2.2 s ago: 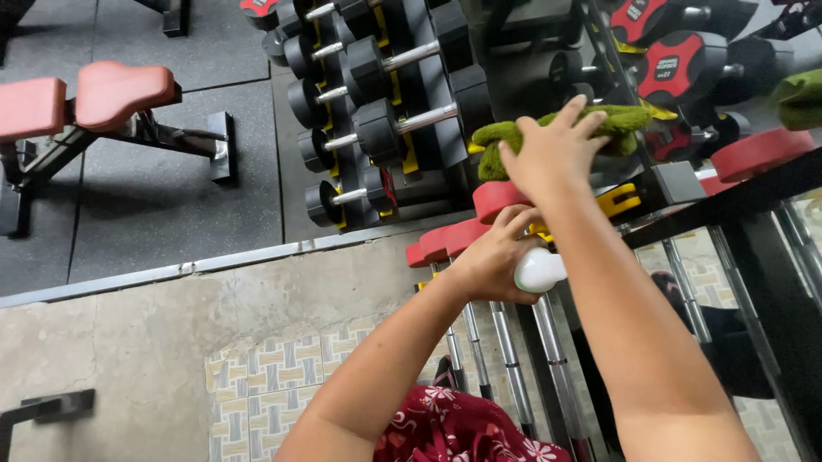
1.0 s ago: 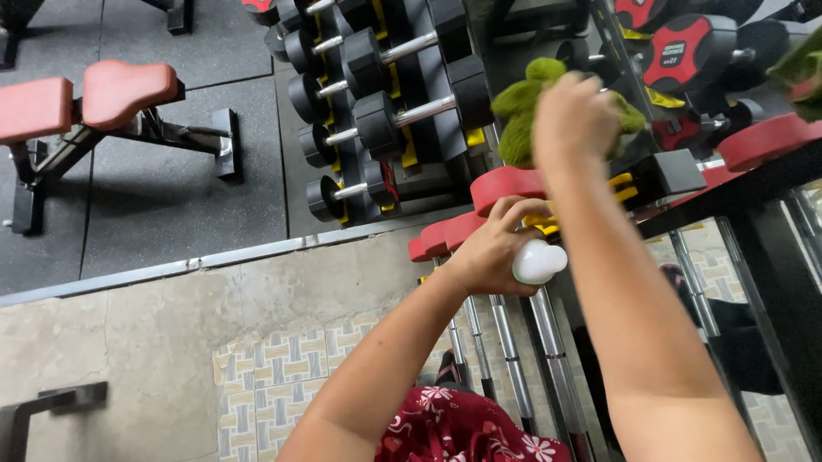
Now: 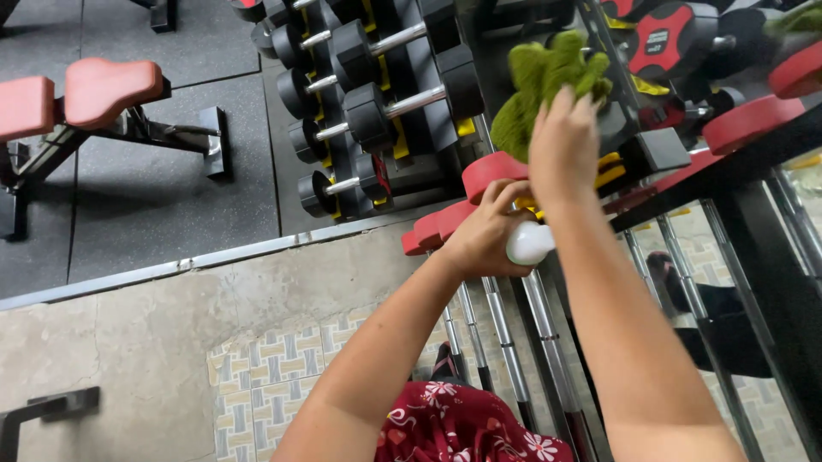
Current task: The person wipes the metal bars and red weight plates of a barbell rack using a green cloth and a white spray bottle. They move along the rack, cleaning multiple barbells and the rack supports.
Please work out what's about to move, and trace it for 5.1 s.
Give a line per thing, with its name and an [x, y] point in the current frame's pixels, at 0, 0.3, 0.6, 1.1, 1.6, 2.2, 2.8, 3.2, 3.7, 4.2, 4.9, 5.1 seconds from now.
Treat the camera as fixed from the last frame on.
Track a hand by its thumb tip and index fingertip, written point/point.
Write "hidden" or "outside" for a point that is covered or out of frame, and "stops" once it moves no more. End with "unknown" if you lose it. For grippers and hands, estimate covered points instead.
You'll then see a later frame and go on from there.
green cloth: [546, 90] [546, 143] [643, 105] [636, 123] [596, 164] [588, 150] [591, 245] [590, 208] [636, 209] [679, 284] [637, 284] [641, 289]
white spray bottle: [528, 244] [529, 243] [529, 241] [527, 238] [527, 239] [531, 244] [502, 263] [496, 303] [499, 326] [523, 342] stops
left hand: [528, 270]/[541, 223] [529, 267]/[540, 218] [528, 264]/[537, 223] [529, 262]/[539, 218] [528, 259]/[538, 220] [530, 268]/[540, 223] [506, 287]/[508, 245] [504, 332]/[500, 278] [510, 355]/[505, 301] [535, 373]/[523, 319] stops
right hand: [545, 101]/[568, 84] [565, 163]/[576, 157] [615, 132]/[651, 128] [604, 133]/[641, 99] [561, 222]/[590, 198] [555, 172]/[572, 139] [590, 265]/[614, 243] [571, 211]/[592, 206] [621, 257]/[631, 194] [616, 324]/[649, 262] [612, 329]/[619, 285] [618, 333]/[623, 291]

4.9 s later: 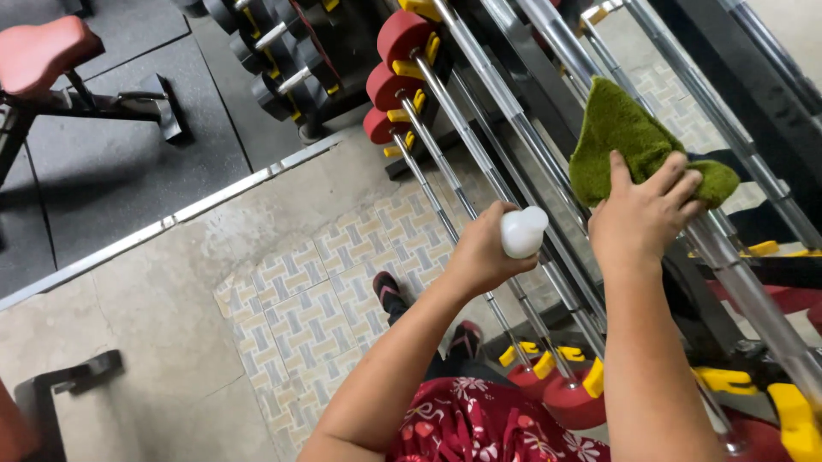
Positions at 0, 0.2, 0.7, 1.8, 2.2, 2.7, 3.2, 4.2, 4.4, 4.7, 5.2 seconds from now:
green cloth: [636, 151] [639, 156] [681, 199] [568, 222] [628, 173] [720, 205] [708, 223] [732, 263] [737, 285] [722, 325] [746, 361]
white spray bottle: [521, 234] [521, 235] [514, 249] [510, 269] [523, 265] [553, 263] [617, 306] [628, 322] [630, 336] [624, 355] [613, 352]
left hand: [536, 259]/[516, 211] [536, 261]/[517, 213] [522, 279]/[515, 227] [506, 299]/[515, 249] [523, 295]/[530, 245] [552, 295]/[566, 237] [596, 329]/[625, 280] [595, 341]/[635, 290] [599, 354]/[639, 309] [594, 369]/[641, 319] [581, 356]/[621, 323]
right hand: [610, 203]/[617, 157] [616, 206]/[621, 162] [622, 237]/[651, 204] [579, 241]/[583, 226] [599, 222]/[637, 174] [741, 247]/[749, 254] [709, 237]/[733, 255] [687, 294]/[724, 283] [690, 318]/[726, 312] [675, 355]/[717, 352] [721, 404]/[741, 387]

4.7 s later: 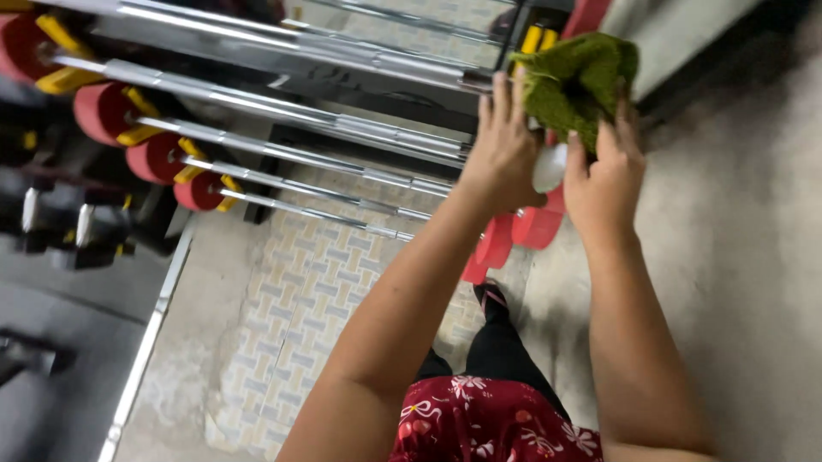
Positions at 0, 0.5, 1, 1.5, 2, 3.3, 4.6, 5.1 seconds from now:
green cloth: [578, 83] [613, 94] [611, 145] [625, 135] [586, 78] [537, 97] [592, 165] [491, 273]
white spray bottle: [548, 169] [541, 174] [549, 163] [552, 166] [550, 172] [549, 168] [540, 183] [443, 279]
left hand: [542, 199]/[533, 133] [527, 200]/[525, 150] [537, 198]/[521, 139] [538, 198]/[526, 141] [539, 207]/[520, 141] [534, 201]/[531, 157] [537, 212]/[536, 161] [454, 307]/[445, 256]
right hand: [574, 136]/[594, 105] [628, 139]/[628, 113] [636, 167]/[621, 150] [614, 148]/[591, 149] [633, 88]/[625, 75] [577, 63]/[584, 65] [643, 187]/[617, 190] [509, 276]/[499, 258]

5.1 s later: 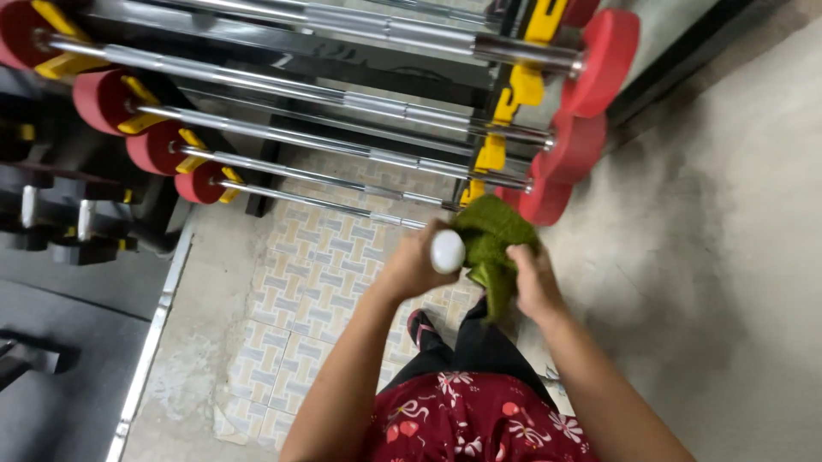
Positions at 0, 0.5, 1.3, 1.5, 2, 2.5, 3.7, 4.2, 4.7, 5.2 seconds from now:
green cloth: [495, 244] [605, 183] [551, 132] [564, 134] [585, 221] [573, 183] [512, 128] [356, 158] [347, 255] [367, 274]
white spray bottle: [446, 252] [472, 235] [502, 177] [502, 180] [499, 179] [495, 182] [436, 206] [373, 217] [353, 285] [347, 290]
left hand: [458, 279]/[446, 229] [476, 259]/[472, 210] [505, 209]/[497, 154] [503, 210]/[495, 156] [500, 209]/[492, 158] [495, 208]/[485, 159] [445, 233]/[437, 187] [390, 234]/[365, 196] [373, 296]/[340, 255] [354, 315]/[337, 273]
right hand: [513, 245]/[502, 228] [612, 199]/[631, 177] [545, 125]/[560, 94] [536, 169]/[538, 135] [630, 219]/[618, 222] [593, 144]/[567, 138] [484, 142]/[510, 124] [370, 171]/[376, 161] [340, 273]/[356, 235] [381, 248]/[369, 251]

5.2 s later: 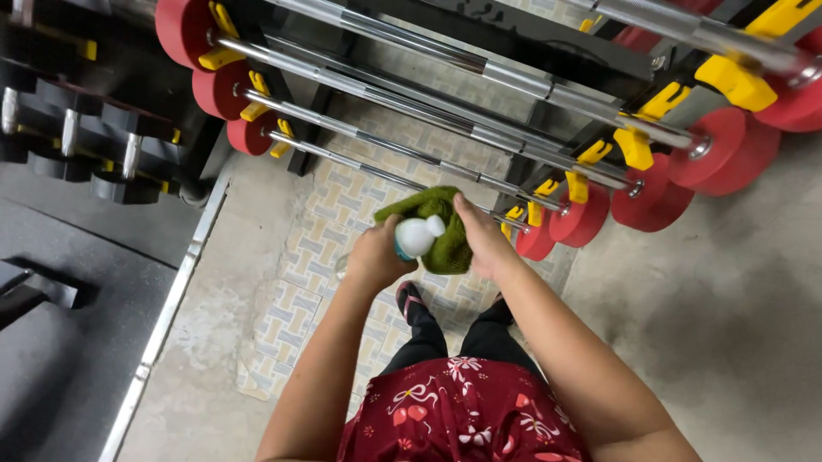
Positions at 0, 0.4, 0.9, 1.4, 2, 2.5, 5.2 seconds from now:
green cloth: [437, 225] [493, 195] [644, 83] [546, 56] [588, 69] [475, 34] hidden
white spray bottle: [411, 239] [437, 219] [474, 175] [468, 144] [469, 130] [423, 131] [379, 108]
left hand: [415, 265]/[402, 221] [448, 244]/[438, 200] [488, 201]/[473, 151] [482, 172]/[465, 120] [482, 156]/[463, 106] [441, 155]/[416, 106] [391, 130]/[373, 85]
right hand: [458, 199]/[438, 202] [530, 175]/[508, 176] [588, 94]/[632, 75] [522, 64]/[559, 46] [568, 72]/[632, 43] [453, 44]/[489, 5] unknown

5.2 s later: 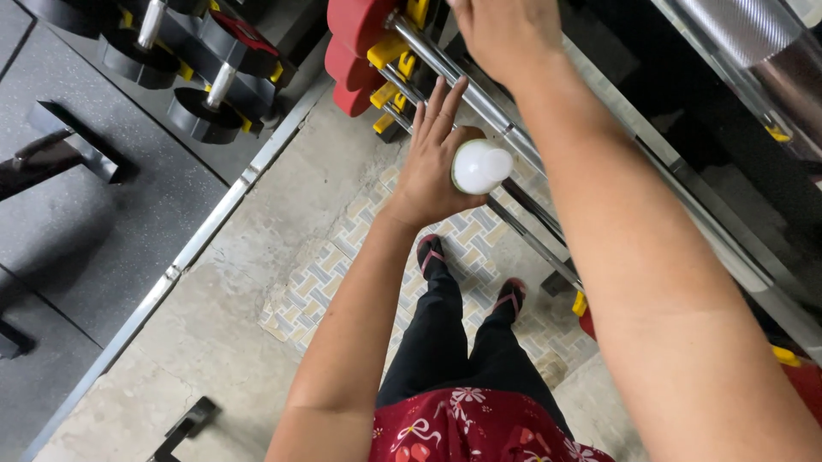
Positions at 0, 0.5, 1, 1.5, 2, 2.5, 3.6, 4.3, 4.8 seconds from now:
green cloth: hidden [585, 37] outside [505, 18] [526, 191] [484, 269] [681, 252] [690, 241] [652, 209]
white spray bottle: [479, 167] [483, 167] [484, 175] [473, 197] [464, 244] [447, 284] [519, 292] [548, 275] [529, 274]
left hand: [483, 193]/[482, 141] [486, 195]/[487, 140] [486, 201]/[490, 148] [476, 228]/[474, 174] [468, 270]/[463, 221] [449, 313]/[443, 269] [515, 314]/[521, 270] [546, 298]/[549, 253] [531, 296]/[529, 254]

